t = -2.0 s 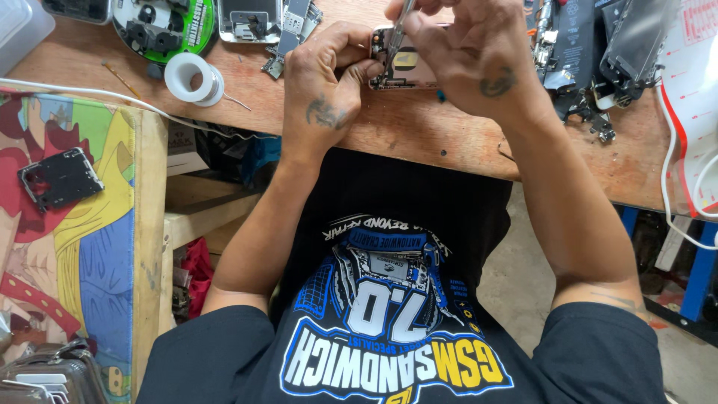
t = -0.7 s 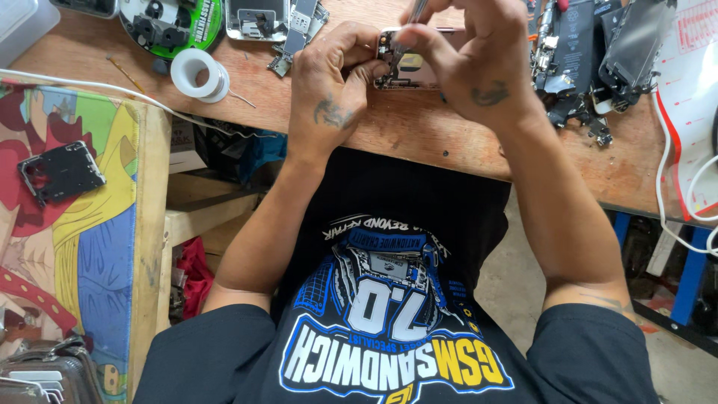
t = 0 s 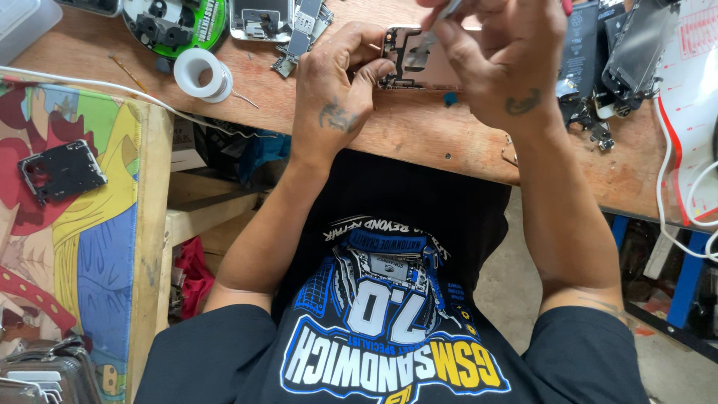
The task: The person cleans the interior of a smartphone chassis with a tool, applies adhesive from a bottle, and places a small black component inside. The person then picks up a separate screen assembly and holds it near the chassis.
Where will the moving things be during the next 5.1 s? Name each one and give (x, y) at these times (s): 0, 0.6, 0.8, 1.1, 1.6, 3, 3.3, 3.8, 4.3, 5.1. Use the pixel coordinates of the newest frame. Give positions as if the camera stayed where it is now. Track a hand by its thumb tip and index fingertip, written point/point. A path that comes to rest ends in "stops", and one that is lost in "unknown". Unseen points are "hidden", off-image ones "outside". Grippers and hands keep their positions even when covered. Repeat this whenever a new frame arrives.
rose gold phone chassis: (435, 61) (442, 45) (441, 44) (443, 37) (441, 36) (436, 36) (438, 36) (436, 38) (432, 43) (438, 44)
red-capped precision screwdriver: (447, 13) (452, 79) (441, 82) (436, 70) (438, 65) (463, 65) (455, 70) (426, 123) (418, 133) (436, 128)
left hand: (389, 58)/(392, 43) (389, 54)/(380, 16) (389, 54)/(381, 18) (391, 53)/(383, 16) (390, 52)/(383, 16) (386, 50)/outside stops
right hand: (446, 14)/outside (425, 81)/(426, 78) (422, 88)/(431, 79) (440, 86)/(441, 71) (445, 83)/(438, 65) (428, 66)/(450, 53) (417, 69)/(444, 59) (404, 123)/(412, 114) (408, 144)/(401, 130) (414, 123)/(414, 115)

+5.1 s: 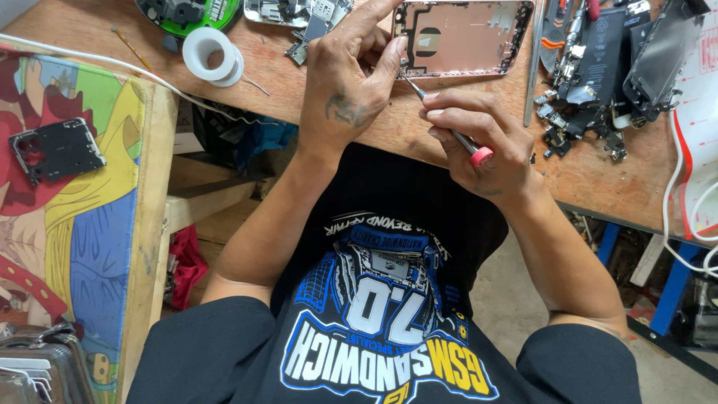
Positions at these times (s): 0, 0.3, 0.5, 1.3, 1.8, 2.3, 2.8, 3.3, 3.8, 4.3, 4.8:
rose gold phone chassis: (461, 39) (462, 38) (461, 38) (468, 44) (459, 37) (449, 42) (437, 51) (429, 49) (427, 48) (448, 44) (450, 46)
red-capped precision screwdriver: (453, 127) (454, 123) (456, 123) (465, 114) (468, 114) (482, 25) (455, 26) (430, 57) (436, 48) (480, 39) (477, 50)
left hand: (403, 38)/outside (403, 42)/outside (402, 40)/outside (408, 49)/outside (403, 40)/outside (401, 55)/outside (405, 59)/outside (411, 64)/outside (411, 62)/outside (404, 57)/(401, 1) (409, 56)/outside
right hand: (430, 120)/(433, 112) (431, 115)/(435, 106) (435, 118)/(441, 107) (442, 107)/(451, 95) (446, 109)/(457, 97) (479, 27)/(462, 6) (457, 24)/(442, 15) (436, 46)/(415, 28) (431, 47)/(424, 39) (483, 45)/(481, 42) (469, 35)/(457, 27)

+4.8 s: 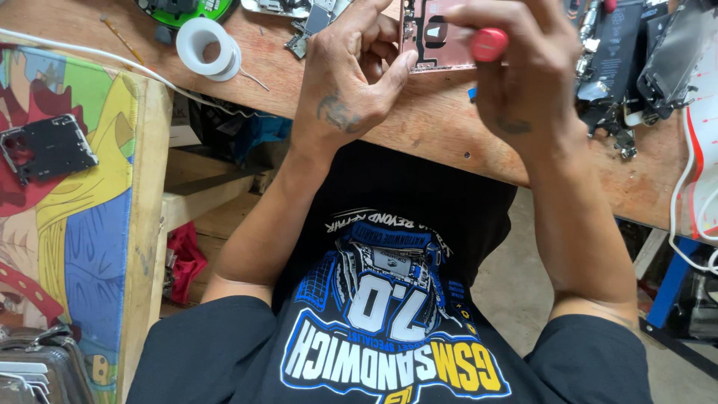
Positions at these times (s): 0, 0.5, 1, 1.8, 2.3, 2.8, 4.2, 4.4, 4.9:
rose gold phone chassis: (458, 38) (461, 35) (457, 41) (444, 36) (443, 36) (441, 46) (451, 41) (448, 44) (454, 40)
red-capped precision screwdriver: (487, 43) (499, 8) (473, 24) (456, 46) (459, 40) (464, 33) (474, 44) (470, 54) (478, 50)
left hand: (414, 48)/outside (418, 58)/outside (415, 61)/(417, 1) (412, 58)/outside (413, 59)/outside (415, 59)/outside (412, 62)/outside (419, 64)/outside (419, 62)/outside
right hand: (480, 27)/(466, 17) (479, 14)/outside (469, 18)/outside (467, 34)/(437, 8) (460, 32)/(449, 18) (451, 31)/(445, 20) (491, 18)/outside (473, 22)/outside (460, 36)/(458, 23)

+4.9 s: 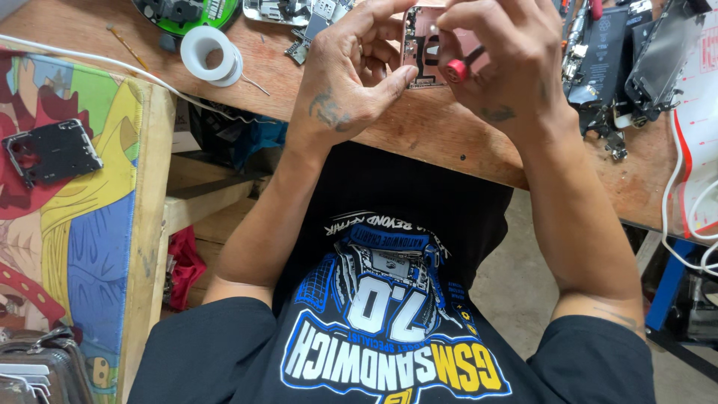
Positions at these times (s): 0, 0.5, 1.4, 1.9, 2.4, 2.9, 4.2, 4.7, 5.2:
rose gold phone chassis: (449, 47) (447, 49) (446, 50) (443, 49) (442, 45) (465, 42) (473, 51) (464, 72) (457, 73)
red-capped precision screwdriver: (472, 57) (468, 56) (462, 46) (472, 41) (469, 51) (545, 1) hidden (517, 89) (517, 89)
small black flex cable: (422, 49) (422, 49) hidden hidden (418, 49) (412, 44) (422, 27) (427, 31) (419, 30)
left hand: (416, 68)/(415, 3) (416, 71)/(416, 4) (420, 75)/(420, 5) (419, 68)/(422, 3) (419, 53)/(430, 20) (417, 49)/(417, 39) (413, 25)/(410, 25) (410, 10)/(404, 17) (442, 49)/(419, 5)
right hand: (455, 43)/(453, 31) (430, 36)/(437, 26) (434, 45)/(448, 8) (433, 43)/(453, 10) (441, 44)/(461, 8) (525, 9)/(538, 17) outside (549, 37)/outside (547, 46)/outside

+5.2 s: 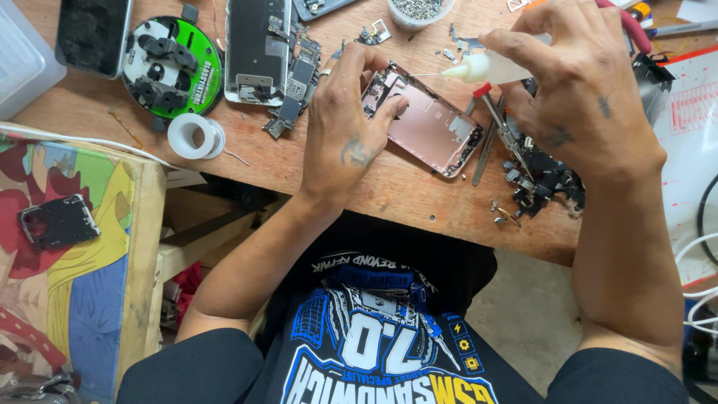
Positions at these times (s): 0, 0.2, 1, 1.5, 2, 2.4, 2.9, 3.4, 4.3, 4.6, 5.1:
rose gold phone chassis: (426, 121) (423, 122) (416, 135) (417, 137) (414, 140) (415, 142) (416, 138) (419, 139) (427, 136) (432, 143) (425, 143)
needle-tip squeeze bottle: (499, 65) (500, 61) (485, 64) (483, 66) (481, 67) (484, 65) (483, 66) (492, 51) (482, 13) stops
small black flex cable: (384, 90) (383, 87) (393, 92) (395, 92) (393, 96) (390, 101) (395, 97) (396, 96) (419, 100) (431, 104) (430, 102)
left hand: (411, 101)/(385, 66) (402, 99)/(384, 64) (389, 95)/(390, 60) (389, 99)/(393, 62) (385, 101)/(392, 64) (390, 99)/(384, 74) (396, 95)/(383, 85) (393, 99)/(383, 105) (415, 98)/(405, 97) (422, 103)/(415, 94) (425, 93)/(421, 80)
right hand: (509, 92)/(496, 50) (513, 90)/(501, 50) (505, 88)/(486, 59) (505, 85)/(483, 57) (516, 89)/(482, 58) (520, 93)/(490, 58) (514, 91)/(483, 62) (509, 79)/(502, 43) (533, 27)/(539, 20) (442, 91)/(447, 37) (441, 98)/(443, 62)

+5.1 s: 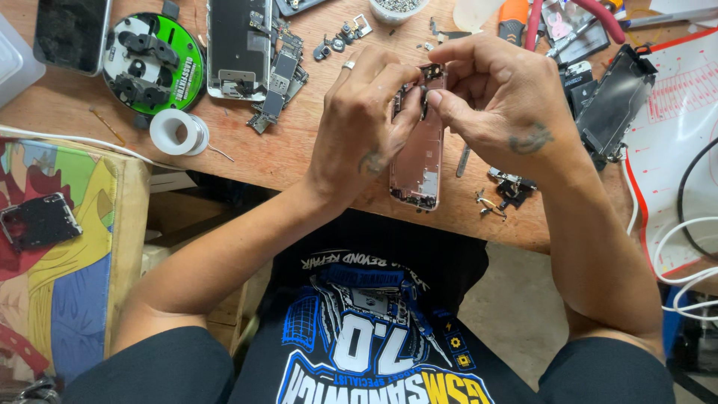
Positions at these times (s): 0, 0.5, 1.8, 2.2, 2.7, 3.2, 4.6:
left hand: (418, 91)/(414, 77) (416, 98)/(410, 90) (416, 103)/(408, 96) (417, 99)/(410, 95) (417, 99)/(408, 93) (416, 96)/(407, 92) (409, 93)/(401, 88)
right hand: (434, 95)/(435, 59) (434, 107)/(433, 70) (436, 112)/(430, 76) (434, 111)/(427, 77) (436, 107)/(431, 72) (434, 106)/(430, 71) (436, 106)/(434, 66)

